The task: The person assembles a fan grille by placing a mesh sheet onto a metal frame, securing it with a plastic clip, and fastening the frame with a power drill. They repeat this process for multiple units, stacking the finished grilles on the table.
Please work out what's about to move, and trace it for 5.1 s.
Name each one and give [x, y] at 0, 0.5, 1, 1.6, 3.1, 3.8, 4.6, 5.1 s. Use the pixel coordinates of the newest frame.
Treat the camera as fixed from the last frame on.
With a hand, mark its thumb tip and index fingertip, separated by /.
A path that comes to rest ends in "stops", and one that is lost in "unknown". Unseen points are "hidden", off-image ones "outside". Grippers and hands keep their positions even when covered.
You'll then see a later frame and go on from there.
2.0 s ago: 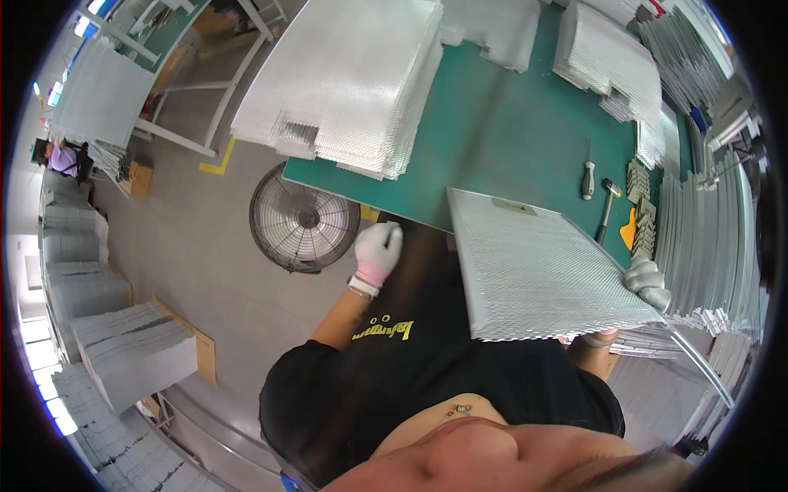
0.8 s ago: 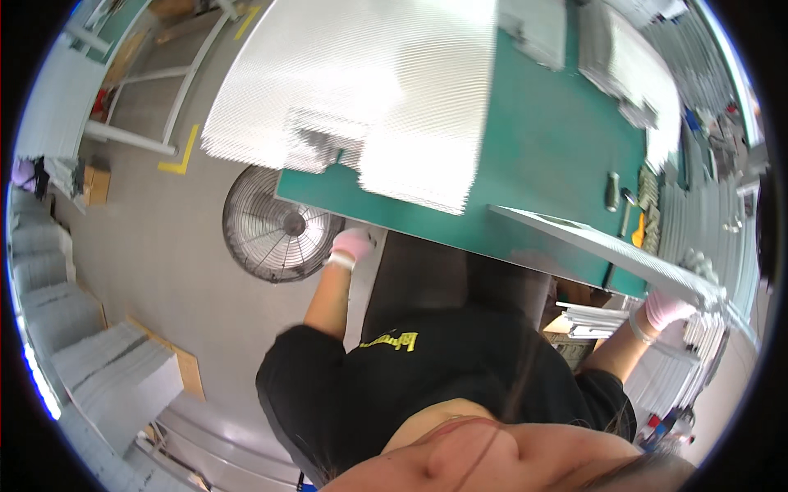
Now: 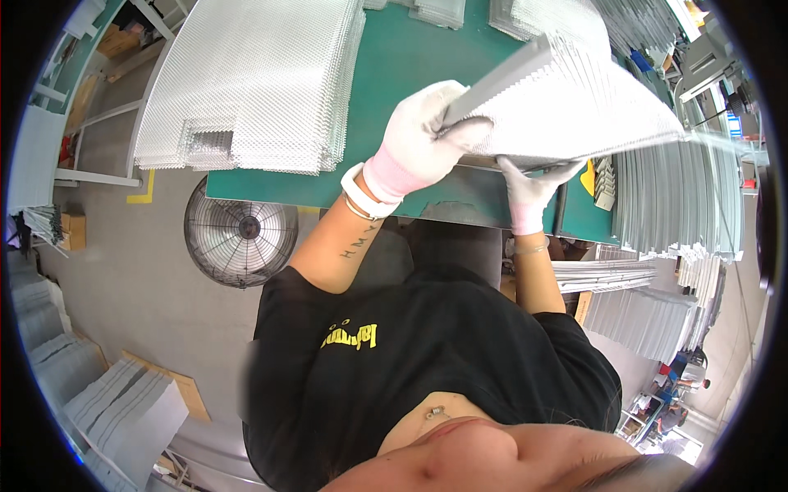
metal-framed mesh grille: [566, 111] [565, 135] [531, 266] [601, 194] [583, 153] [559, 122] [569, 133] [551, 148]
left hand: [486, 128]/[480, 114] [463, 144]/[460, 123] [412, 313]/[481, 257] [504, 165]/[493, 157] [523, 96]/[463, 3] [466, 28]/outside [457, 18]/outside [473, 46]/[471, 3]
right hand: [500, 161]/[584, 155] [661, 178]/[652, 151] [603, 288]/[602, 277] [629, 206]/[695, 210] [630, 154]/[621, 115] [624, 128]/[608, 81] [599, 84]/[604, 58] [527, 76]/[550, 58]

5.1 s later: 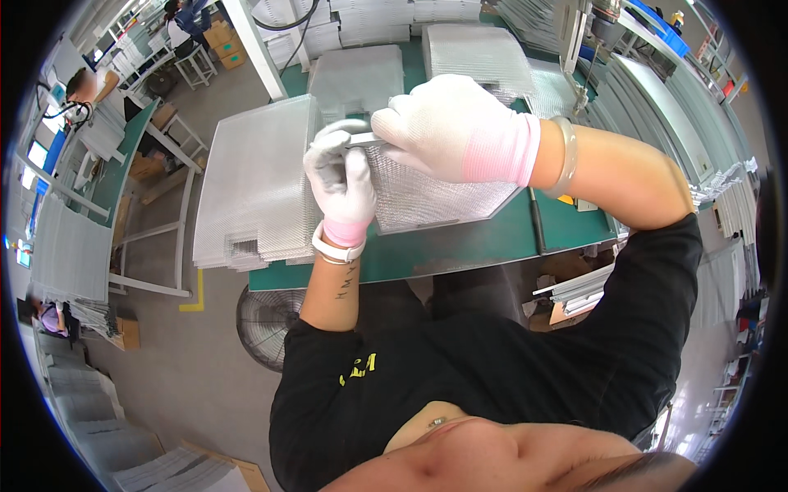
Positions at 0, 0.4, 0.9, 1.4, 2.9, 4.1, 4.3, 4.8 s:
metal-framed mesh grille: [437, 191] [436, 155] [444, 166] [493, 169] [501, 166] [501, 148] [486, 150] [487, 162]
black-handled mallet: [536, 219] [536, 219] [632, 221] [727, 226] [576, 230] stops
power drill with gray screw feeder: [589, 31] [589, 31] [589, 31] [589, 31] [589, 31] [644, 107] [626, 110] [574, 119]
left hand: [360, 151]/[339, 132] [334, 127]/[314, 106] [579, 209]/[598, 201] [586, 197]/[578, 184] [589, 208]/[577, 190] [589, 185]/[583, 185] [588, 187]/[582, 186] [590, 193]/[585, 183]
right hand: [399, 153]/[409, 131] [549, 141]/[560, 115] [569, 214]/[571, 193] [708, 243]/[728, 208] [572, 152]/[582, 130] [665, 36]/[651, 35] [656, 69]/[611, 14] [606, 70]/[592, 57]

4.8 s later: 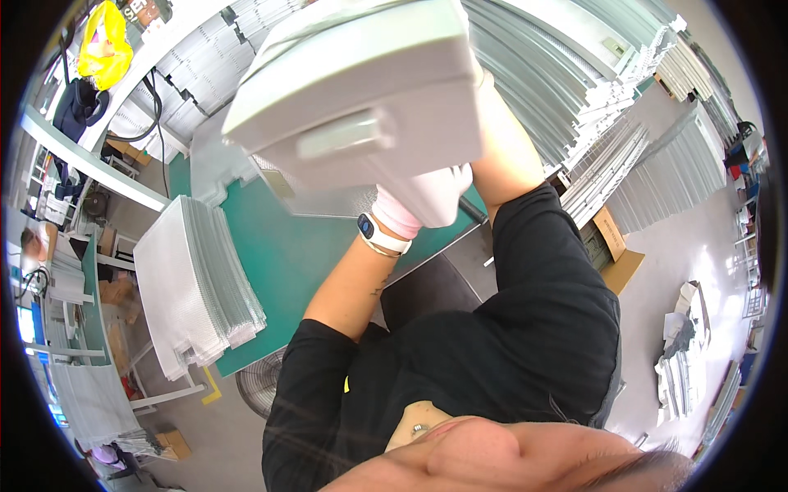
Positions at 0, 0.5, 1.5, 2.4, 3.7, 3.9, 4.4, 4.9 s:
metal-framed mesh grille: [320, 199] [324, 189] [389, 294] [403, 302] [367, 317] [382, 312] [409, 328] [649, 47]
power drill with gray screw feeder: [376, 105] [379, 66] [314, 138] [305, 215] outside [378, 7] stops
left hand: [465, 164]/[450, 157] [457, 177]/[447, 170] [360, 280]/[350, 271] [391, 292]/[377, 276] [352, 280]/[328, 261] [373, 291]/[351, 274] [376, 311]/[376, 307] [207, 343]/[186, 343]
right hand: [404, 12]/[378, 10] outside [331, 11]/outside [285, 202]/[249, 170] outside [419, 269]/[373, 204] [422, 312]/[383, 272] [675, 77]/[672, 62]

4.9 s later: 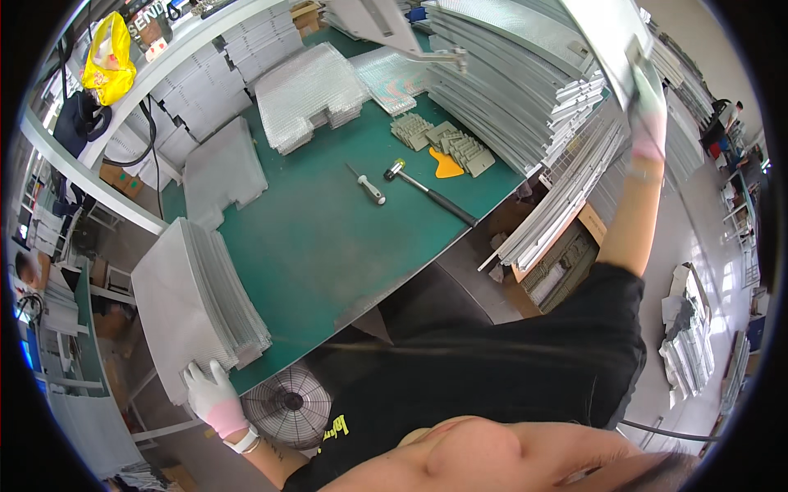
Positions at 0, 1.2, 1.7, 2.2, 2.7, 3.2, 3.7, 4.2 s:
metal-framed mesh grille: [609, 43] [515, 28] [501, 22] stops
notched metal mesh sheet: [172, 307] [166, 307] [163, 315] [164, 312] [112, 310] [321, 259] [309, 255] [299, 262]
left hand: [211, 365]/[189, 366] [207, 358]/[174, 343] [187, 360]/[160, 355] [214, 362]/[173, 349] [131, 400]/[112, 381] [397, 311]/[373, 301] [332, 285]/[299, 266] [331, 285]/[301, 267]
right hand: [636, 66]/[633, 54] [596, 69]/[603, 57] [439, 220]/[430, 205] [416, 254]/[406, 242] [408, 264]/[399, 251] [361, 266]/[341, 246] [252, 187]/[251, 170] [228, 170]/[233, 148]

